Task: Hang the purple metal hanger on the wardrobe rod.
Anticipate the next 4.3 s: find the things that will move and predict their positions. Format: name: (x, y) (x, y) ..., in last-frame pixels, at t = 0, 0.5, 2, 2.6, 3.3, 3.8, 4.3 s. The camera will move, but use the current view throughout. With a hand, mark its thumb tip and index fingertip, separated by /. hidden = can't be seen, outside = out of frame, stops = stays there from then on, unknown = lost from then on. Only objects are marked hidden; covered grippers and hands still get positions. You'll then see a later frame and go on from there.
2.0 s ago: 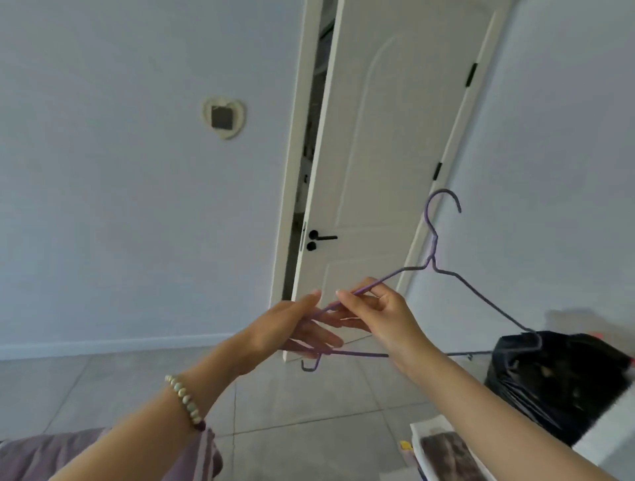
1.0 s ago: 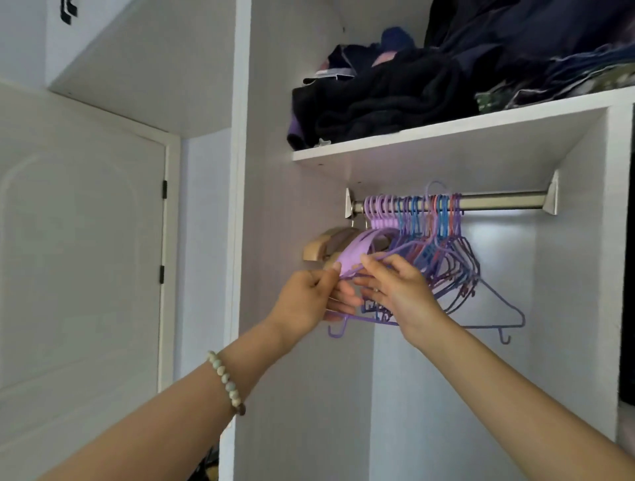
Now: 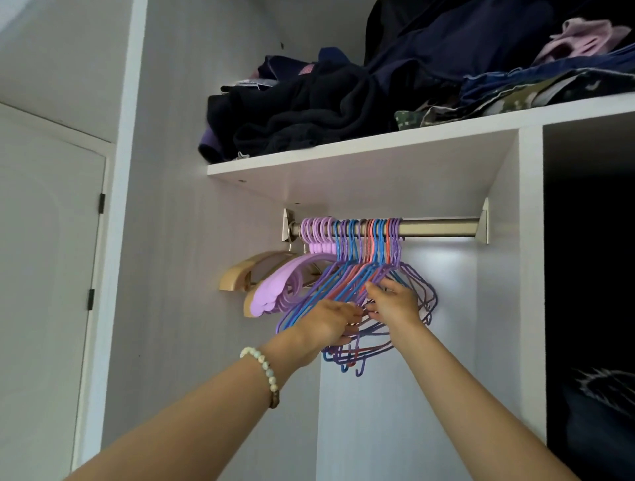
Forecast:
left hand: (353, 305)/(363, 309) (235, 281)/(252, 281) unknown
right hand: (367, 279)/(371, 279) (305, 264)/(331, 241) unknown

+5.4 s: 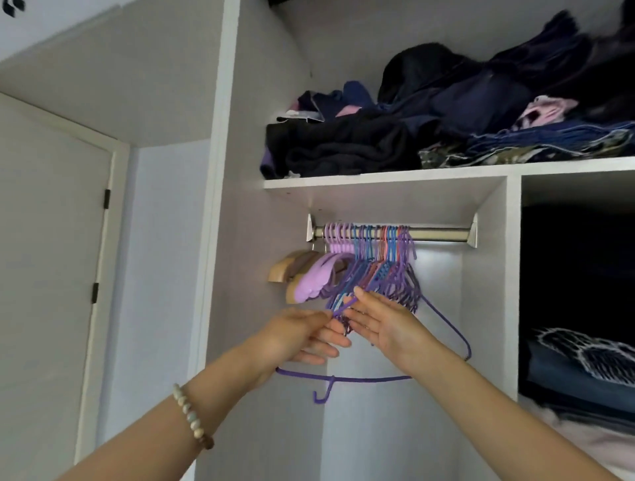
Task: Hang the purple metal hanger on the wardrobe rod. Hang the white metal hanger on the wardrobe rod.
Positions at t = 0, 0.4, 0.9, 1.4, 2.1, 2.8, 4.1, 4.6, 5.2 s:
purple metal hanger: (387, 332) (406, 288) (413, 276) (405, 287) (391, 289) hidden hidden hidden hidden
left hand: (329, 307)/(343, 328) (373, 294)/(393, 304) (394, 285)/(403, 287) (382, 303)/(381, 298) (153, 291)/(162, 292) unknown
right hand: (354, 290)/(350, 294) (391, 271)/(391, 270) (403, 261)/(402, 256) (389, 276)/(390, 275) (219, 264)/(235, 243) unknown

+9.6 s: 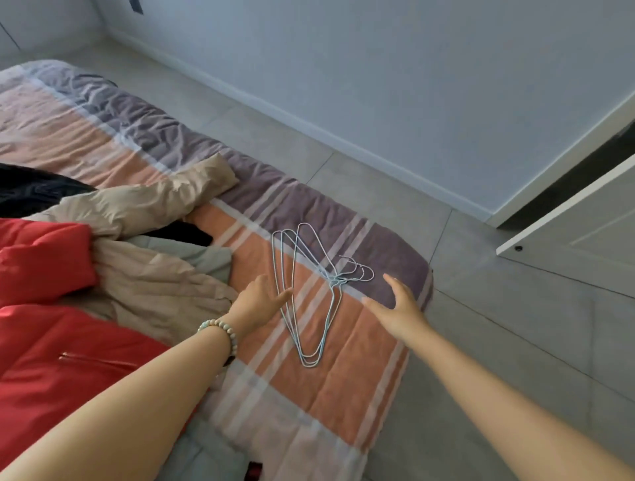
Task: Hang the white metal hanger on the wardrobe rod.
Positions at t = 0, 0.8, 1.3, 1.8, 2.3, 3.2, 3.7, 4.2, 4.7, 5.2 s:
white metal hanger: (310, 293) (310, 293) (318, 285) (540, 188) hidden hidden hidden hidden hidden hidden
left hand: (293, 287)/(264, 273) (299, 322)/(286, 312) (302, 325)/(303, 319) (487, 238)/(487, 213) unknown
right hand: (361, 298)/(382, 272) (320, 328)/(328, 327) (333, 332)/(332, 321) (553, 250)/(553, 231) unknown

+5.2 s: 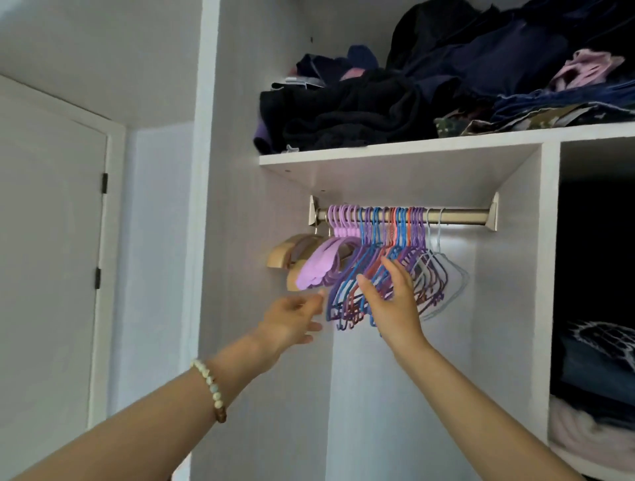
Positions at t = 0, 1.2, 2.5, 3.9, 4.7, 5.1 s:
white metal hanger: hidden hidden hidden outside (415, 350) (471, 288)

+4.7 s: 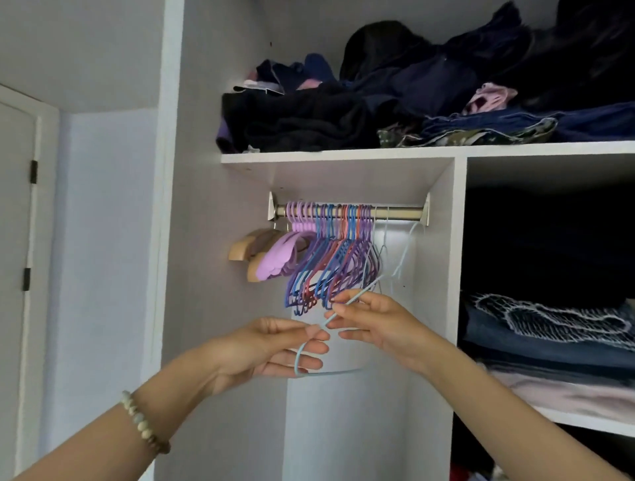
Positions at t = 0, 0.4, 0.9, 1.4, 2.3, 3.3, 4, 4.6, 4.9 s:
white metal hanger: (357, 317) (402, 271) (394, 267) (387, 291) (397, 254) hidden hidden hidden hidden
left hand: (318, 333)/(328, 342) (380, 286)/(389, 289) (382, 280)/(385, 285) (378, 317)/(385, 320) (401, 270)/(404, 271) (47, 330)/(39, 312) unknown
right hand: (333, 305)/(333, 299) (381, 267)/(383, 260) (380, 270)/(371, 263) (373, 296)/(371, 286) (397, 258)/(384, 248) (119, 302)/(142, 261) unknown

